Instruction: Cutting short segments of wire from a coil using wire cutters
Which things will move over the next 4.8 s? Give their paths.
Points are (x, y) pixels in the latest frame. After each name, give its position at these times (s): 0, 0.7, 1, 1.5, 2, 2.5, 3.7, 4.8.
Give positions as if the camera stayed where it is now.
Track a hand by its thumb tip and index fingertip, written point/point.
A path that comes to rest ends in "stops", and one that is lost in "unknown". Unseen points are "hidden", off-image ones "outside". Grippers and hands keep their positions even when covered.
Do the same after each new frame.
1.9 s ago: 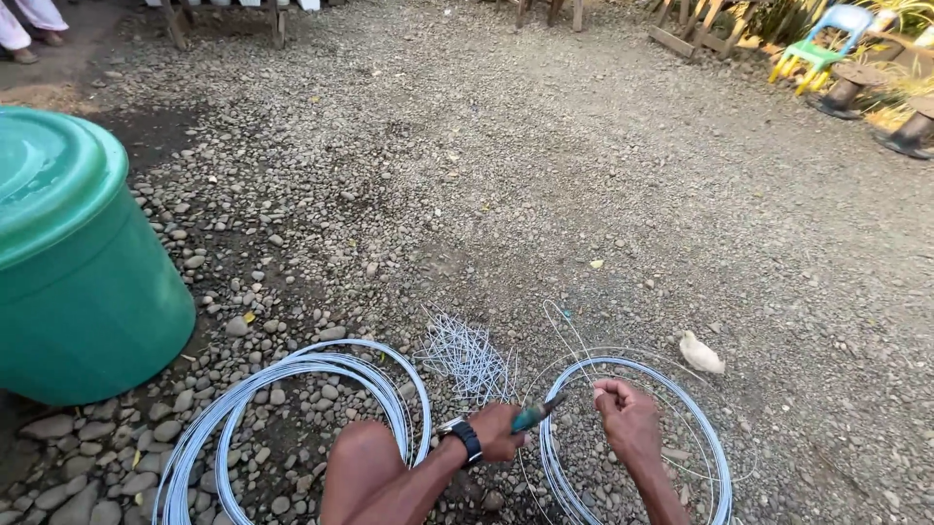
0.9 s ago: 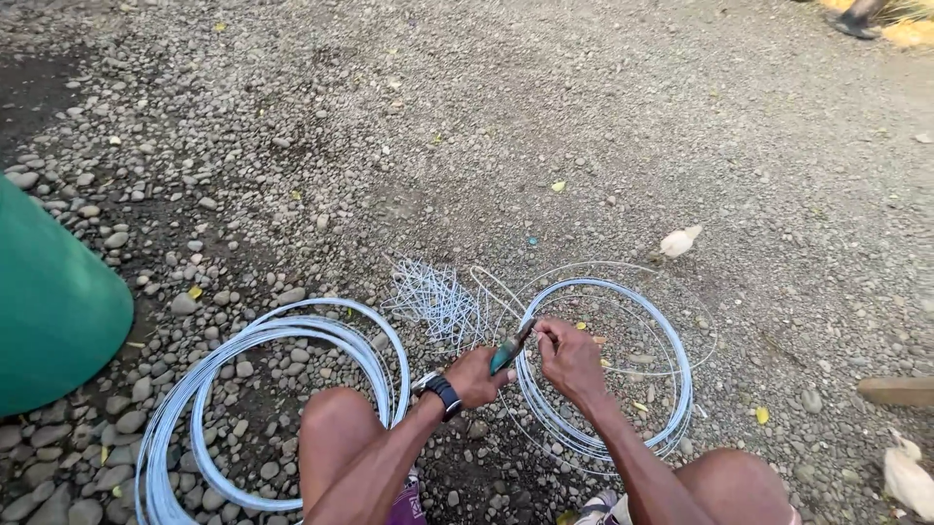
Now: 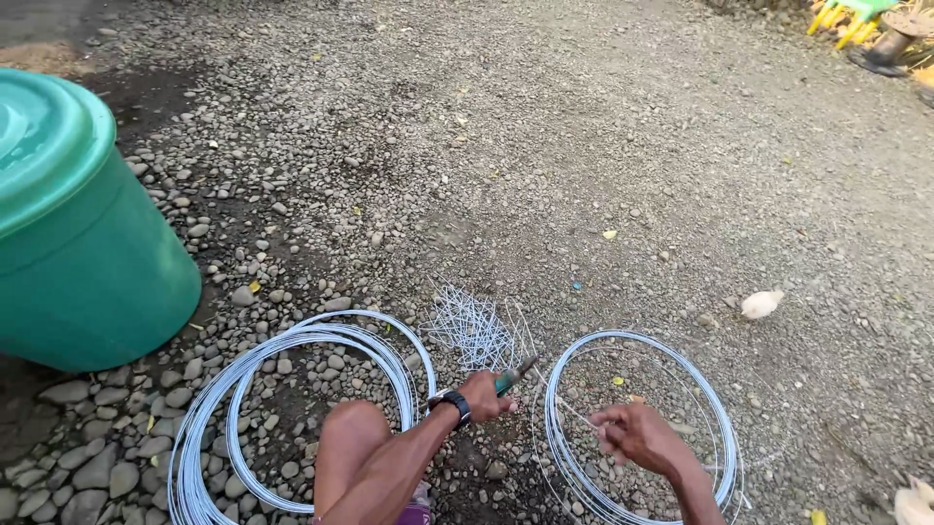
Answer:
green-handled wire cutters: (509, 379) (497, 358) (509, 371) (515, 355) (513, 362) (530, 358) (508, 360) (505, 343)
loose strand of thin wire: (581, 417) (596, 426) (609, 399) (610, 367) (611, 355) (555, 359) (565, 395) (582, 371)
left hand: (511, 404)/(509, 396) (490, 379)/(489, 374) (520, 387)/(513, 386) (529, 361)/(533, 364) (528, 363)/(528, 375) (546, 357)/(554, 366) (519, 355)/(523, 354) (523, 345)/(523, 350)
right hand: (601, 431)/(588, 426) (624, 449)/(613, 455) (629, 422)/(624, 433) (622, 411)/(617, 398) (619, 394)/(610, 382) (575, 405)/(565, 391) (602, 412)/(612, 432) (621, 400)/(612, 402)

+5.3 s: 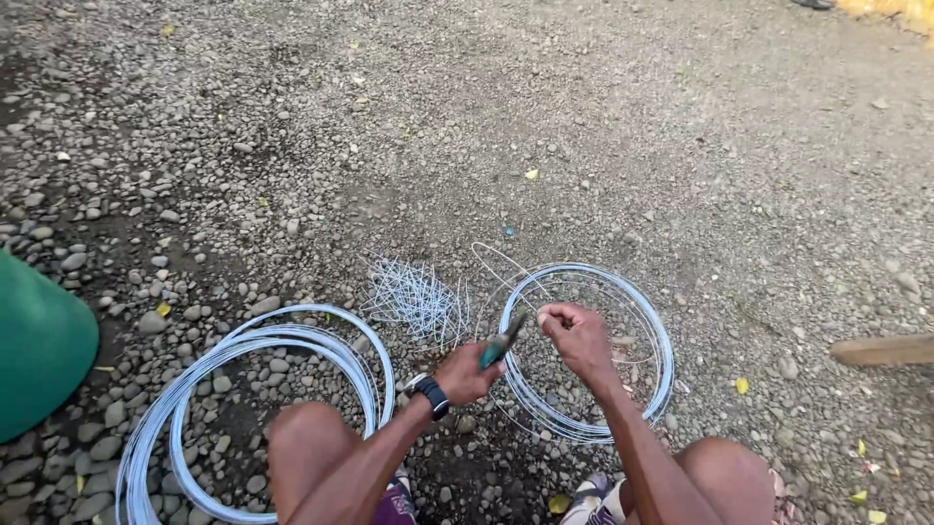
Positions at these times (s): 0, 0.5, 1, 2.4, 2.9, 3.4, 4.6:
green-handled wire cutters: (498, 346) (496, 340) (456, 333) (445, 346) (435, 348) (452, 348) (454, 340)
loose strand of thin wire: (528, 280) (506, 289) (512, 342) hidden hidden (622, 176) (706, 184)
left hand: (504, 369)/(498, 362) (502, 363)/(489, 361) (468, 353)/(456, 350) (437, 355)/(428, 360) (427, 368)/(416, 366) (447, 372)/(432, 358) (452, 364)/(443, 362)
right hand: (541, 324)/(538, 316) (525, 329)/(521, 327) (531, 348)/(523, 343) unknown

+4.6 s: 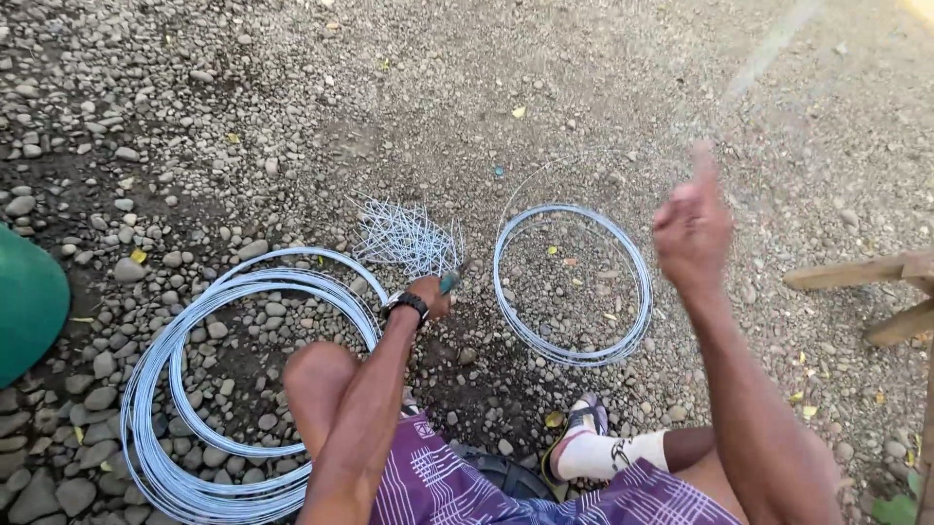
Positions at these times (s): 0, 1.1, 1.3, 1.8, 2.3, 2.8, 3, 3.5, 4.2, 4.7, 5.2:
green-handled wire cutters: (448, 281) (481, 267) (481, 267) (493, 283) (477, 271) (508, 310) (509, 311) (494, 312) (420, 310) (456, 280) (473, 276)
loose strand of thin wire: (730, 102) (519, 303) (519, 303) (552, 320) (565, 293) (554, 252) (542, 258) (508, 269) (537, 322) (537, 285) (504, 300)
left hand: (447, 304)/(437, 303) (493, 258)/(501, 266) (492, 255)/(496, 263) (511, 294)/(508, 304) (500, 270)/(498, 286) (509, 333)/(495, 334) (508, 335)/(496, 337) (499, 334)/(485, 336) (408, 328)/(402, 324) (475, 291)/(469, 295) (488, 270)/(489, 278)
right hand: (677, 185)/(696, 146) (522, 301)/(509, 287) (529, 312)/(531, 334) (585, 314)/(606, 290) (600, 298)/(596, 290) (562, 287)/(563, 282) (548, 290)/(549, 287) (524, 297)/(525, 297) (563, 327)/(551, 332) (557, 312)/(545, 302) (522, 324)/(511, 323)

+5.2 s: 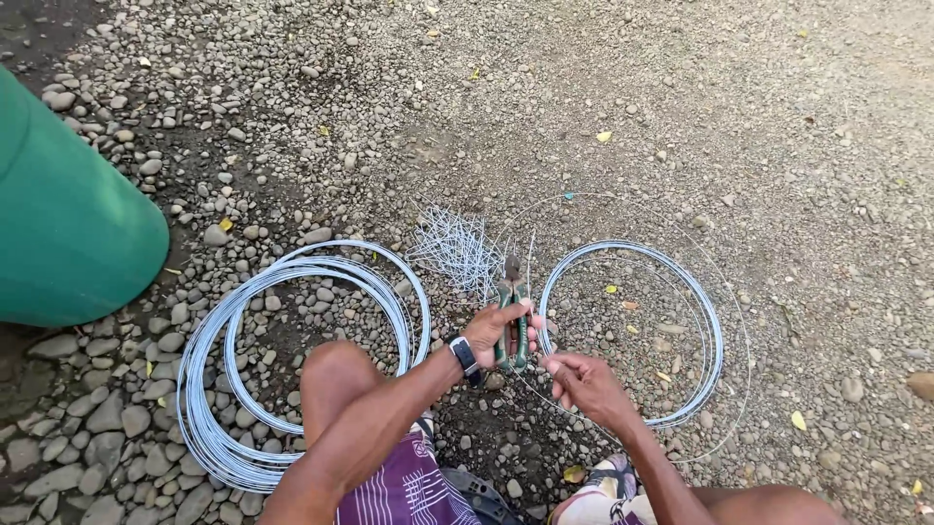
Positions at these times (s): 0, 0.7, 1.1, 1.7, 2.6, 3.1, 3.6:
green-handled wire cutters: (512, 306) (527, 353) (502, 309) (538, 346) (530, 345) (480, 306) (494, 295)
loose strand of thin wire: (540, 338) (583, 373) (613, 307) (567, 307) (553, 297) (581, 305) (609, 313)
left hand: (529, 304)/(529, 312) (545, 366)/(529, 386) (516, 329)/(513, 325) (537, 370)/(520, 366) (540, 368)/(527, 379) (469, 335)/(457, 328) (506, 311)/(504, 312)
right hand: (554, 369)/(543, 364) (602, 369)/(635, 339) (623, 346)/(619, 332) (577, 347)/(572, 333) (568, 334)/(564, 328) unknown

